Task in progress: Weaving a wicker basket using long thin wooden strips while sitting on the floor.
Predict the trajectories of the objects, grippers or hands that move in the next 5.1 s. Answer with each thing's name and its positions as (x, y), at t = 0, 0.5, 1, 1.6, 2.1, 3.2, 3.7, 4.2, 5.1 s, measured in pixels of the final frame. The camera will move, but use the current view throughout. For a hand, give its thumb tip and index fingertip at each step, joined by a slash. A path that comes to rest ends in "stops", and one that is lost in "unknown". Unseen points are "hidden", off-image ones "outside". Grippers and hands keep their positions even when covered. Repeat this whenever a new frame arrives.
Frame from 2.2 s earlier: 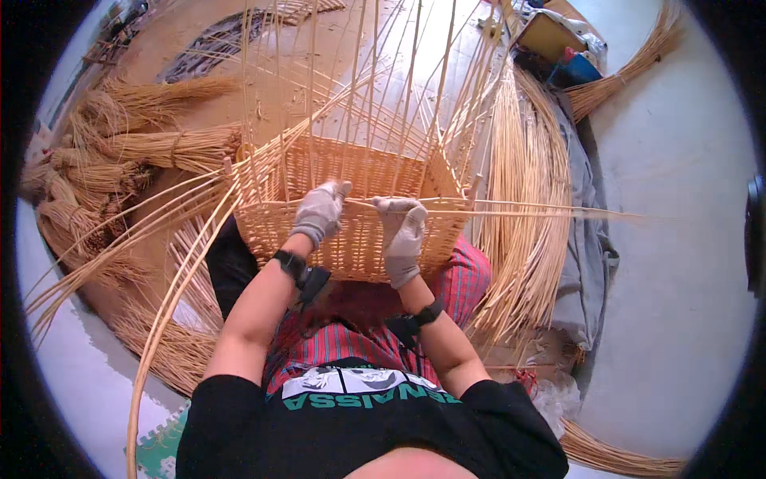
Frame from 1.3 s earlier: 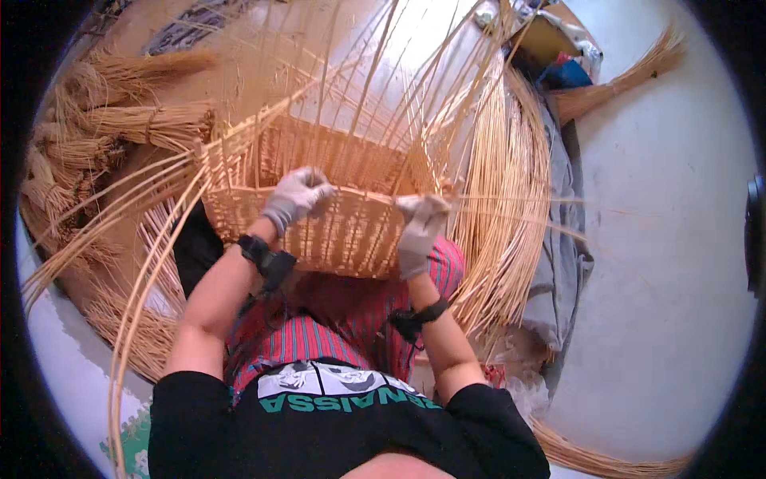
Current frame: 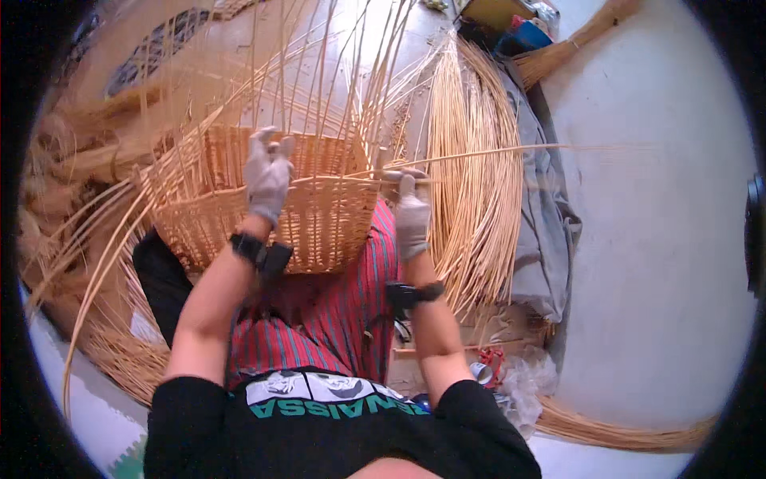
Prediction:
rectangular wicker basket: (266, 201) (259, 198) (277, 194) (285, 200) (296, 199) (285, 202) (290, 199) (284, 193) (276, 191)
long thin wicker strip: (431, 181) (409, 94) hidden hidden hidden hidden hidden hidden hidden
long thin wicker strip: hidden hidden hidden hidden hidden hidden (325, 224) (350, 164) (354, 157)
left hand: (309, 149)/(293, 137) (351, 162)/(341, 172) (295, 213)/(302, 194) (174, 227)/(175, 226) (192, 234)/(184, 210) (191, 226)/(184, 210) (212, 220)/(204, 192) (225, 193)/(224, 201) (214, 168)/(208, 170)
right hand: (406, 173)/(408, 170) (395, 75)/(408, 58) (404, 163)/(408, 147) (187, 183)/(201, 158) (198, 147)/(246, 134) (230, 165)/(226, 180) (259, 213)/(244, 223) (283, 175)/(289, 172) (312, 174)/(319, 170)

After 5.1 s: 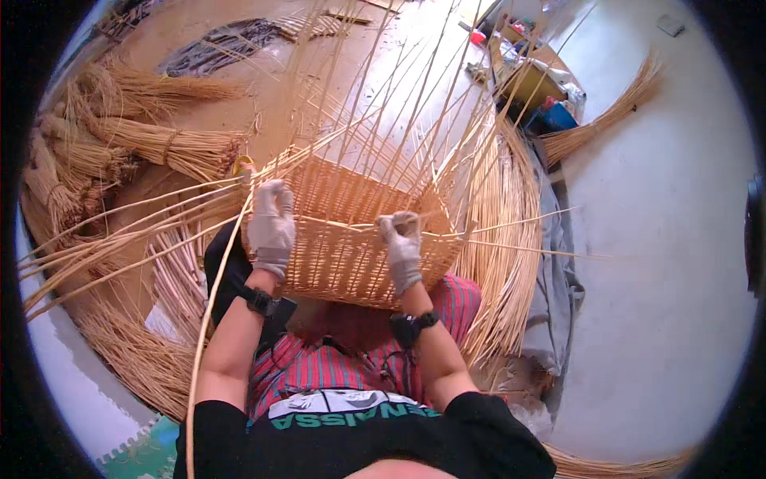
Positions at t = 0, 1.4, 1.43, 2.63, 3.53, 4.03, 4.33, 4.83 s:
rectangular wicker basket: (353, 230) (343, 233) (343, 232) (351, 239) (340, 233) (369, 234) stops
long thin wicker strip: (425, 216) (405, 132) (404, 122) (495, 260) (511, 245) hidden hidden hidden
long thin wicker strip: hidden hidden hidden hidden hidden hidden (157, 390) (155, 359)
left hand: (301, 189)/(287, 188) (382, 222)/(372, 228) (381, 222)/(372, 229) (395, 207)/(384, 206) (406, 249)/(405, 224) (222, 243)/(217, 231) (227, 259)/(220, 246) (242, 266)/(234, 252)
right hand: (386, 222)/(395, 220) (408, 195)/(411, 174) (407, 195)/(410, 174) (468, 248)/(464, 249) (454, 230)/(452, 220) (289, 337)/(278, 331) (212, 359)/(181, 329) (205, 328)/(200, 309)

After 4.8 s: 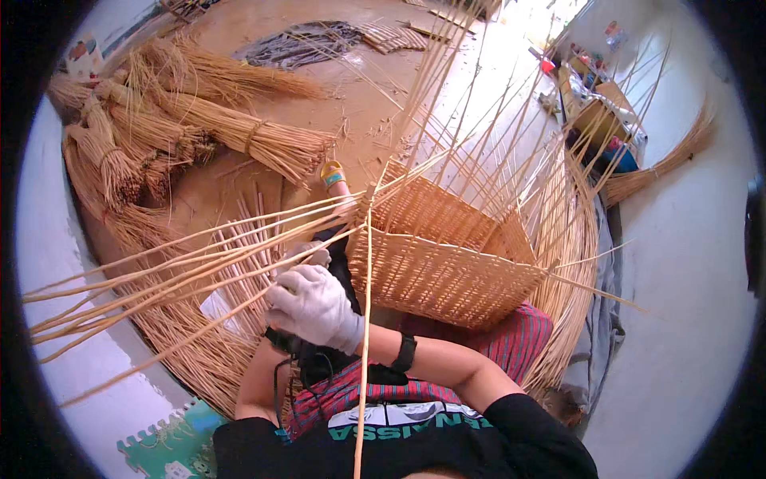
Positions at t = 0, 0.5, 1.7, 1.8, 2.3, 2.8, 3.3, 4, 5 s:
long thin wicker strip: (203, 329) (280, 320) (330, 368) (329, 368) (344, 366) (360, 364) stops
long thin wicker strip: hidden hidden (218, 290) (229, 304) (485, 245) (512, 237) (422, 121) (510, 263) (511, 254)
left hand: (319, 259)/(312, 244) (330, 247)/(323, 229) (361, 269)/(362, 221) (370, 269)/(371, 218) (321, 216)/(332, 197) (382, 238)/(363, 211) (382, 232)/(365, 211) (367, 231)/(358, 215) (429, 220)/(411, 211)
right hand: (277, 312)/(277, 292) (294, 297)/(290, 285) (306, 380)/(312, 352) (303, 377)/(311, 351) (479, 230)/(460, 236) (455, 238)/(456, 236) (411, 156)/(408, 148) (483, 252)/(486, 248) (496, 254)/(487, 248)

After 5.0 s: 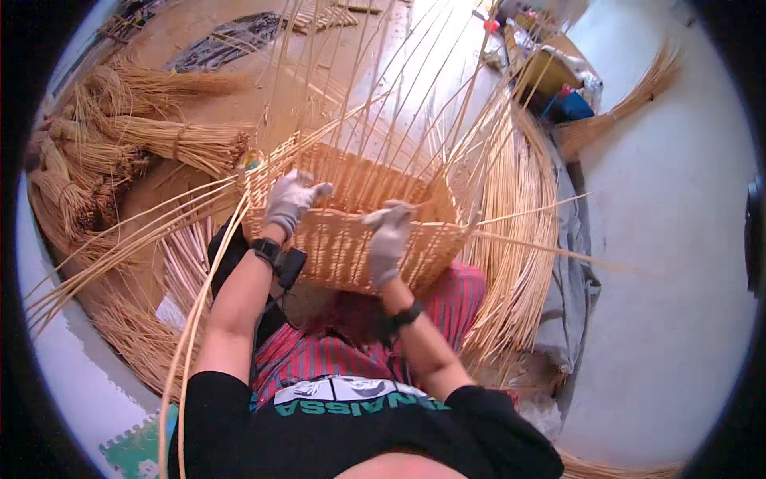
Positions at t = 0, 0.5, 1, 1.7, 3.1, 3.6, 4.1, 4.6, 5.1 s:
long thin wicker strip: (413, 208) (397, 114) (506, 258) (516, 263) (471, 238) hidden hidden hidden hidden
left hand: (324, 187)/(306, 182) (364, 204)/(352, 213) (381, 206)/(379, 194) (416, 205)/(419, 188) (444, 245)/(456, 221) (451, 195)/(444, 186) (280, 224)/(270, 215) (229, 219)/(236, 216) (207, 207)/(209, 202)
right hand: (394, 210)/(384, 206) (387, 167)/(398, 140) (448, 241)/(447, 241) (505, 254)/(504, 254) (454, 260)/(465, 242) (444, 225)/(459, 221) (473, 207)/(481, 204) (227, 301)/(212, 282) (503, 316)/(502, 312)

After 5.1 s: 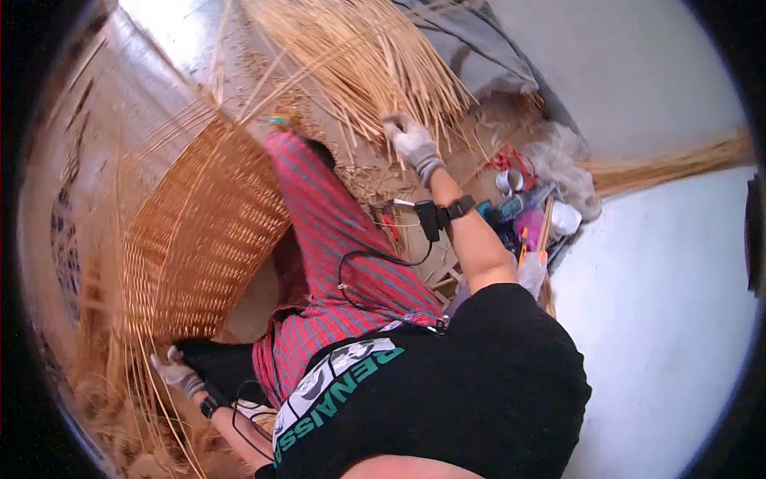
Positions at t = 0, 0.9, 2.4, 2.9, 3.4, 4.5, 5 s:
rectangular wicker basket: (201, 237) (201, 237) (201, 237) (201, 237) (188, 235) (200, 225) (201, 220)
long thin wicker strip: hidden hidden (232, 385) (232, 385) (178, 244) (164, 198) (147, 208)
small dark-bladed knife: hidden (385, 226) (170, 330) (170, 335) (169, 333) hidden hidden
left hand: (158, 356)/(157, 349) (151, 367)/(143, 368) (169, 347)/(168, 341) (162, 343)/(155, 334) (155, 335)/(159, 328) (159, 319)/(154, 319) (161, 300)/(153, 296)
right hand: (387, 122)/(385, 119) (377, 246)/(379, 244) (176, 336)/(188, 338) (172, 341)/(183, 334) (167, 340)/(183, 335) (173, 224)/(172, 211) (155, 224)/(158, 216)

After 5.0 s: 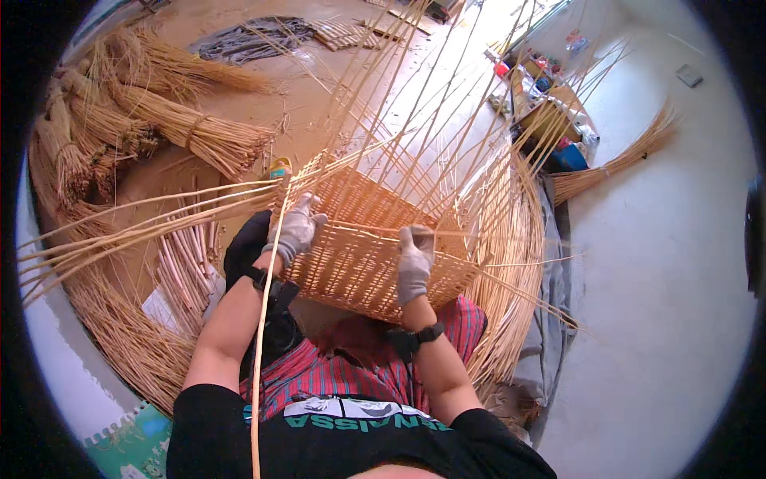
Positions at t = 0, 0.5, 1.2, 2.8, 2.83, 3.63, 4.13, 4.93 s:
long thin wicker strip: (443, 234) (420, 214) (431, 139) (502, 203) (503, 185) hidden hidden hidden
long thin wicker strip: hidden hidden hidden hidden hidden hidden (219, 346) (439, 225)
left hand: (318, 223)/(313, 209) (323, 221)/(307, 213) (371, 221)/(360, 233) (442, 254)/(436, 253) (443, 252)/(436, 250) (246, 216)/(244, 217) (255, 246)/(266, 221) (302, 219)/(291, 198)
right hand: (407, 225)/(412, 226) (398, 213)/(420, 197) (410, 182)/(417, 162) (480, 225)/(493, 208) (483, 221)/(497, 204) (433, 258)/(466, 234) (225, 357)/(225, 335) (392, 220)/(392, 217)

